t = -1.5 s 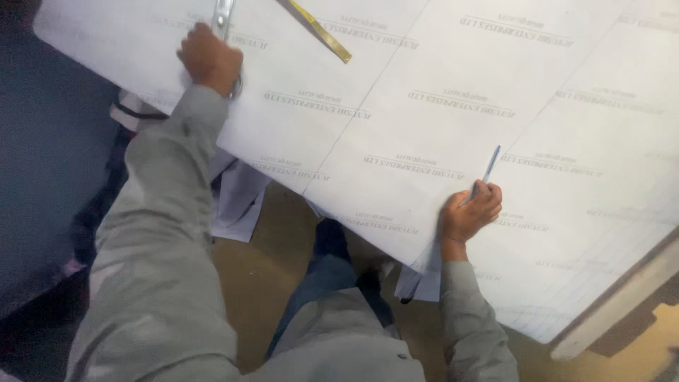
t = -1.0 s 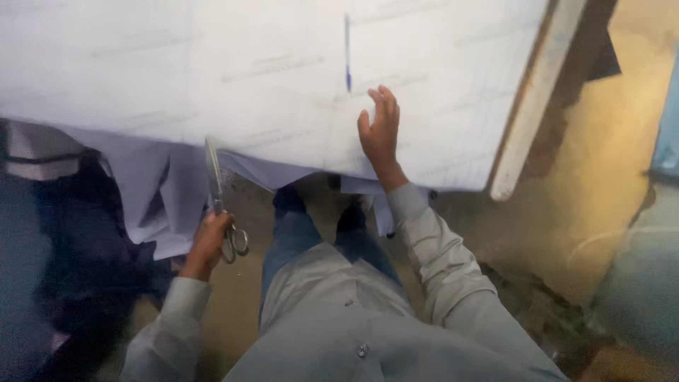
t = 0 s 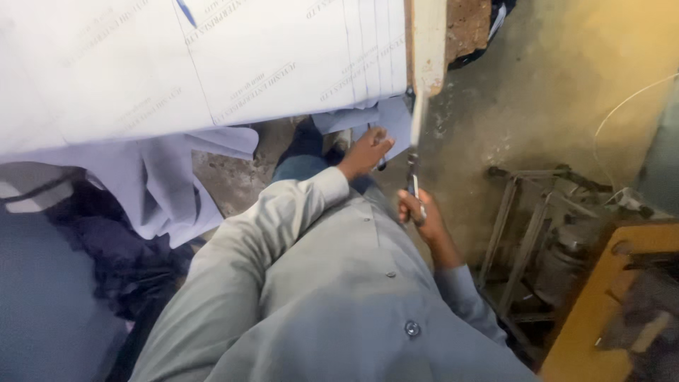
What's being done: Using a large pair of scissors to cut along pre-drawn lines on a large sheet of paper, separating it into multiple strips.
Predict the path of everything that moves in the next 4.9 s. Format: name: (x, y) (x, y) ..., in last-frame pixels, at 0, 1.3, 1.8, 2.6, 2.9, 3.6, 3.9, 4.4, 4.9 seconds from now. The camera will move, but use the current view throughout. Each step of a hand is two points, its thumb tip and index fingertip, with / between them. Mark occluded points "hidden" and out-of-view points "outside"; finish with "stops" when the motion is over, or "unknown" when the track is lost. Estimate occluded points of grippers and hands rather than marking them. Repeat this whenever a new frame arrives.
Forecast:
large metal scissors: (413, 157) (422, 183) (397, 155) (393, 154) (392, 151) (392, 125) (390, 101) (388, 81) (390, 63)
left hand: (400, 142)/(391, 132) (403, 136)/(397, 140) (405, 143)/(405, 144) (395, 146)/(394, 149) stops
right hand: (402, 198)/(402, 207) (425, 221)/(425, 219) (396, 181)/(397, 184) (387, 176)/(392, 181) (384, 177)/(390, 184) (385, 153)/(390, 160) (381, 133)/(390, 140) (379, 110)/(389, 121) (380, 91)/(390, 105)

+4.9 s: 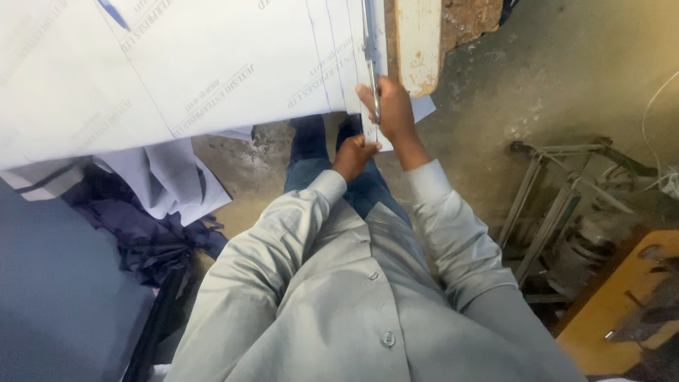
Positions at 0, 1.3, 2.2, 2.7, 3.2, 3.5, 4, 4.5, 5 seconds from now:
large metal scissors: (369, 51) outside outside outside outside outside outside outside outside
left hand: (388, 149)/(385, 150) (383, 150)/(385, 151) (379, 148)/(375, 156) (375, 40)/outside (376, 51)/(375, 12) (375, 54)/(376, 18) stops
right hand: (357, 88)/(372, 103) outside/(359, 9) outside outside outside outside outside outside outside

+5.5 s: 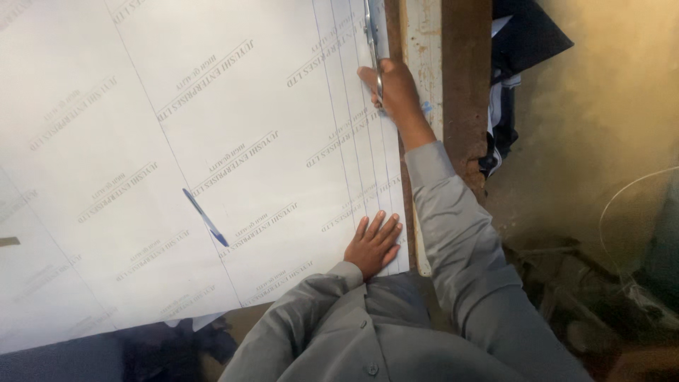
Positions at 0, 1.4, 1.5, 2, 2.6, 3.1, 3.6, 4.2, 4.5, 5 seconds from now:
large metal scissors: (370, 31) (375, 57) (381, 102) (413, 258) (429, 318) (416, 328) (401, 312) (391, 304) (391, 306) (388, 293)
left hand: (401, 253)/(403, 230) (401, 255)/(405, 230) (401, 254)/(403, 228) (389, 254)/(388, 248) (398, 269)/(392, 263) (401, 298)/(396, 295) (401, 304)/(399, 301) (392, 304)/(391, 300) stops
right hand: (360, 75)/(370, 91) (385, 89)/(374, 96) (369, 136)/(376, 144) (407, 288)/(420, 290) (431, 353)/(437, 352) (424, 365)/(426, 363) (407, 343)/(410, 342) (386, 330)/(391, 331) (384, 331)/(391, 335) (382, 320)/(389, 322)

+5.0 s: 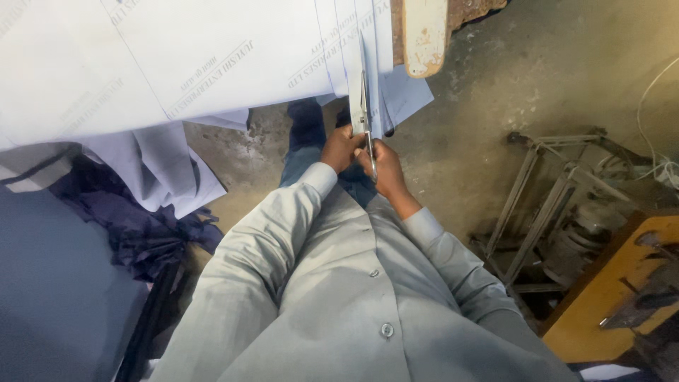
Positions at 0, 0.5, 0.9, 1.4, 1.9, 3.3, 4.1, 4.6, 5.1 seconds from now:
large metal scissors: (366, 122) (367, 109) (361, 86) (358, 48) (357, 12) outside outside outside outside
left hand: (369, 139)/(370, 139) (370, 143)/(372, 139) (369, 137)/(365, 148) (370, 142)/(368, 144) (372, 142)/(367, 144) (371, 143)/(371, 135) (371, 143)/(368, 141) (362, 23)/outside (366, 44)/(369, 4)
right hand: (357, 155)/(366, 161) (359, 144)/(369, 152) (352, 126)/(365, 134) (347, 93)/(360, 104) (347, 60)/(356, 74) outside outside outside outside

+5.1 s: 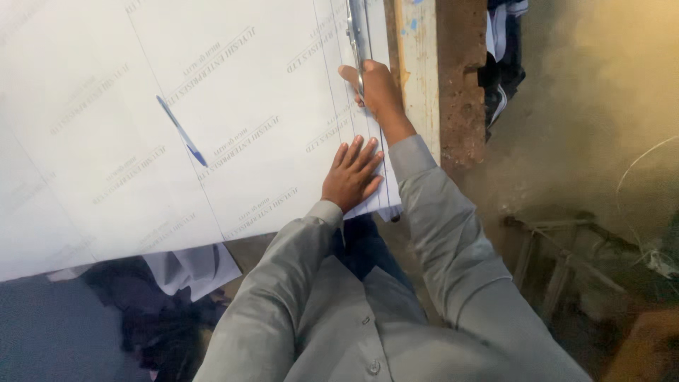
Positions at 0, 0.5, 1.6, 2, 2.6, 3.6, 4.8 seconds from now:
large metal scissors: (353, 33) (350, 18) outside outside outside outside (370, 61)
right hand: (342, 72)/(360, 88) (343, 63)/(352, 75) (332, 8)/(345, 24) (335, 9)/(345, 23) outside outside (356, 106)/(382, 112)

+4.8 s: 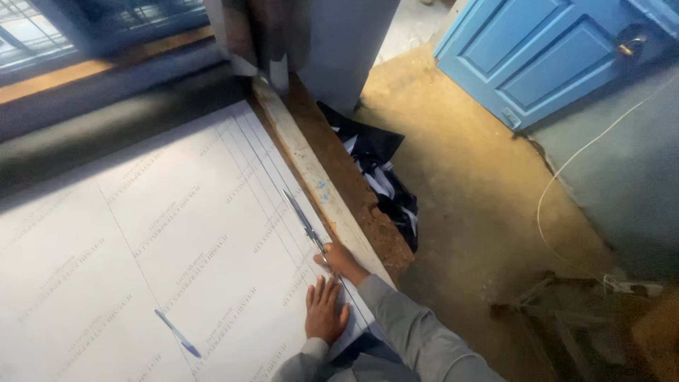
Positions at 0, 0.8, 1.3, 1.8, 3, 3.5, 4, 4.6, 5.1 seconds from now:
large metal scissors: (310, 231) (386, 330) (409, 352) (407, 356) outside outside outside outside outside
left hand: (350, 310)/(342, 287) (353, 345)/(338, 347) (353, 342)/(349, 339) (352, 346)/(343, 352) (368, 353)/(363, 346) (377, 362)/(371, 355) (374, 370)/(370, 358) (366, 369)/(370, 360) (368, 370)/(373, 364)
right hand: (312, 262)/(330, 258) (398, 364)/(408, 361) outside outside outside outside outside outside outside

